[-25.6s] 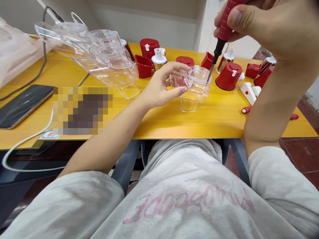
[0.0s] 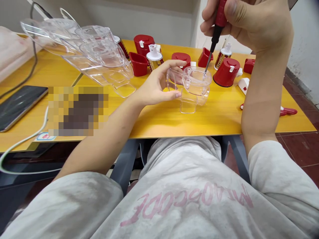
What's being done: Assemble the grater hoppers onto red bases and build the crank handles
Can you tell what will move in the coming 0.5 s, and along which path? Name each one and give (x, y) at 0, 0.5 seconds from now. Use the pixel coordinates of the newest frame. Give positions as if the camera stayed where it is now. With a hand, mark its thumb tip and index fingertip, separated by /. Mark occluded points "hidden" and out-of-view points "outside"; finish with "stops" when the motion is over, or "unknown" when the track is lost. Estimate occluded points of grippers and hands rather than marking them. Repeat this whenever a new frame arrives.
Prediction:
left hand: (182, 102)/(184, 69) (184, 98)/(180, 73)

